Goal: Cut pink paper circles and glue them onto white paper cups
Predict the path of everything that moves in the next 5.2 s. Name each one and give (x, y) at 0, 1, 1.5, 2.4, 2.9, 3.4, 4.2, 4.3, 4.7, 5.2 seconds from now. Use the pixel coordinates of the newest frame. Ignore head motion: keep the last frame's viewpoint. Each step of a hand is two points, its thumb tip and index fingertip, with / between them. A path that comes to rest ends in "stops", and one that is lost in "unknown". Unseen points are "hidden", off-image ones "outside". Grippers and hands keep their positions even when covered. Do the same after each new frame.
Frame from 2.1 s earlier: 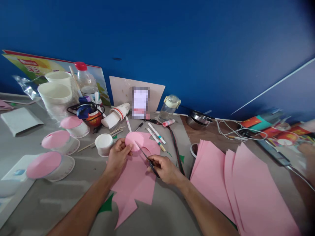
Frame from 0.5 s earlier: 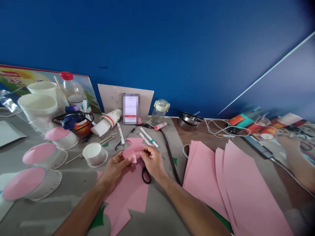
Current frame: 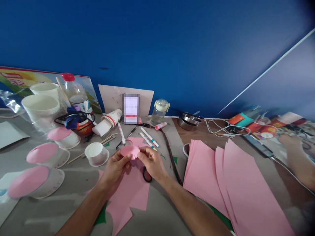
pink paper circle: (130, 151) (128, 150) (127, 151) (136, 158) (134, 159) (135, 157) (141, 163) (142, 167) (137, 165) (135, 171)
pink and white glue stick: (160, 125) (159, 127) (159, 128) (176, 136) (174, 144) (165, 149) (155, 153) (155, 154) (161, 150) (157, 155)
left hand: (133, 153)/(130, 156) (130, 152)/(128, 152) (130, 153)/(128, 153) (131, 158)/(129, 164) (127, 155)/(130, 155) (130, 155)/(128, 149) (134, 161)/(136, 163) (134, 162)/(136, 164) (130, 162)/(133, 167) (128, 169)/(132, 172)
right hand: (139, 152)/(136, 153) (163, 127)/(160, 125) (163, 128)/(159, 125) (180, 133)/(178, 131) (178, 140)/(173, 139) (170, 145)/(169, 146) (159, 151)/(160, 150) (159, 150)/(160, 150) (165, 147)/(164, 148) (159, 152)/(158, 153)

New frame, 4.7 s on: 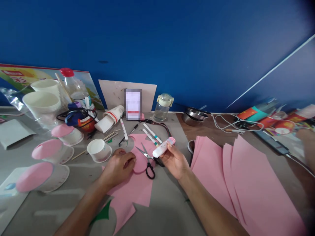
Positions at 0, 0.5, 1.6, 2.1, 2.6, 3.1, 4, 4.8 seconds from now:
pink paper circle: (139, 161) (137, 167) (136, 168) (137, 169) (137, 170) (137, 173) stops
pink and white glue stick: (164, 147) (159, 152) (152, 166) (157, 159) (155, 160) (155, 161) (152, 165) (149, 170)
left hand: (132, 158)/(135, 163) (130, 165)/(135, 168) (130, 167)/(137, 165) (131, 164)/(138, 167) (132, 170)/(140, 167) (133, 170)/(142, 170) (133, 174)/(140, 170) (132, 174)/(142, 170)
right hand: (168, 144)/(167, 145) (161, 149)/(161, 150) (150, 170)/(152, 165) (155, 162)/(157, 157) (153, 161)/(156, 158) (154, 163)/(156, 159) (151, 168)/(153, 163) (151, 175)/(148, 171)

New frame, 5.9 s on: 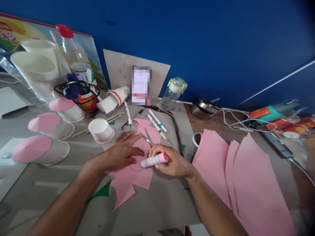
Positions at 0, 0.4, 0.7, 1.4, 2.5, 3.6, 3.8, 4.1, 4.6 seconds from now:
pink and white glue stick: (155, 160) (155, 159) (154, 162) (153, 162) (153, 162) (179, 135) (179, 133) (178, 132) (175, 125)
right hand: (159, 165)/(153, 159) (159, 164)/(153, 159) (157, 165)/(151, 160) (156, 166)/(150, 160) (157, 165)/(151, 159) (186, 135)/(183, 131) (187, 129)/(187, 130) (183, 125)/(183, 128) (176, 118)/(176, 118)

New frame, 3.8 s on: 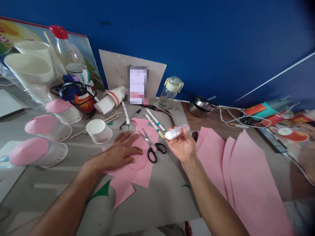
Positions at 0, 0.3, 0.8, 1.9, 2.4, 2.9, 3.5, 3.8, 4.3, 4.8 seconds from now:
pink paper circle: (138, 159) (138, 159) (138, 158) (138, 158) (138, 158) (138, 157) (140, 147) (143, 140) stops
pink and white glue stick: (176, 132) (175, 131) (172, 124) (167, 109) (164, 112) stops
left hand: (133, 157)/(142, 154) (132, 157)/(142, 153) (131, 157)/(142, 153) (132, 156)/(142, 153) (132, 156)/(141, 153) (130, 155)/(136, 149) (134, 149)/(138, 144) (136, 143)/(133, 146) (142, 143)/(140, 146) (143, 141)/(140, 142)
right hand: (183, 128)/(184, 129) (180, 123)/(180, 126) (173, 118)/(173, 118) (162, 111)/(163, 118) (163, 120)/(162, 117) (160, 137)/(157, 133) (145, 153)/(146, 155) (151, 143)/(152, 148) (154, 142)/(151, 143) (151, 142)/(150, 143)

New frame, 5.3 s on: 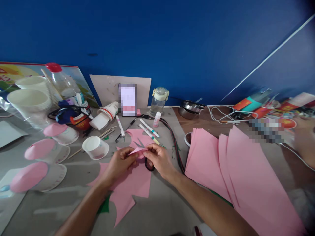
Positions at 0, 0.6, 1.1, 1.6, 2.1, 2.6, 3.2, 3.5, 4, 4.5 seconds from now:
pink paper circle: (138, 151) (139, 151) (140, 150) (135, 155) (142, 148) (138, 152) (145, 151) (146, 153) (133, 140) (135, 143)
left hand: (140, 152)/(137, 158) (141, 153)/(138, 158) (142, 154)/(139, 159) (121, 153)/(130, 150) (124, 146)/(127, 143) (128, 144)/(126, 150) (135, 151)/(133, 156) (138, 153)/(136, 158) (127, 144)/(124, 149) (130, 145)/(125, 152)
right hand: (143, 151)/(144, 152) (143, 154)/(144, 157) (143, 153)/(147, 158) (152, 144)/(146, 153) (149, 149)/(152, 152) (148, 150)/(146, 155) (150, 145)/(151, 149) (150, 144)/(152, 149) (154, 144)/(151, 149) (152, 145)/(149, 150)

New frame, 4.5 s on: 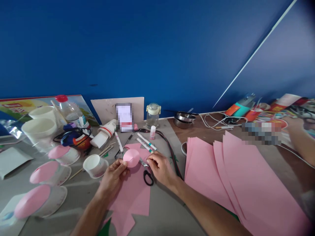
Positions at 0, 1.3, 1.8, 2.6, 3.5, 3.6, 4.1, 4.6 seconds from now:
pink paper circle: (131, 158) (134, 162) (134, 166) (127, 174) (128, 181) (128, 181) (128, 181) hidden
pink and white glue stick: (153, 132) (153, 132) (153, 132) (155, 127) (148, 144) (148, 143) (157, 148) (140, 154)
short white paper cup: (95, 166) (95, 166) (95, 166) (95, 166) (95, 167) (95, 167) (124, 162) (130, 166)
left hand: (128, 160)/(124, 167) (131, 163)/(130, 174) (131, 166)/(127, 175) (127, 166)/(125, 176) (99, 170)/(87, 162) (101, 167)/(90, 160) (126, 166)/(121, 155) (129, 170)/(127, 157)
right hand: (149, 159)/(147, 164) (151, 159)/(147, 150) (157, 150)/(155, 146) (150, 131)/(151, 129) (156, 145)/(147, 139) (160, 152)/(149, 138) (158, 154)/(153, 141) (137, 156)/(136, 152)

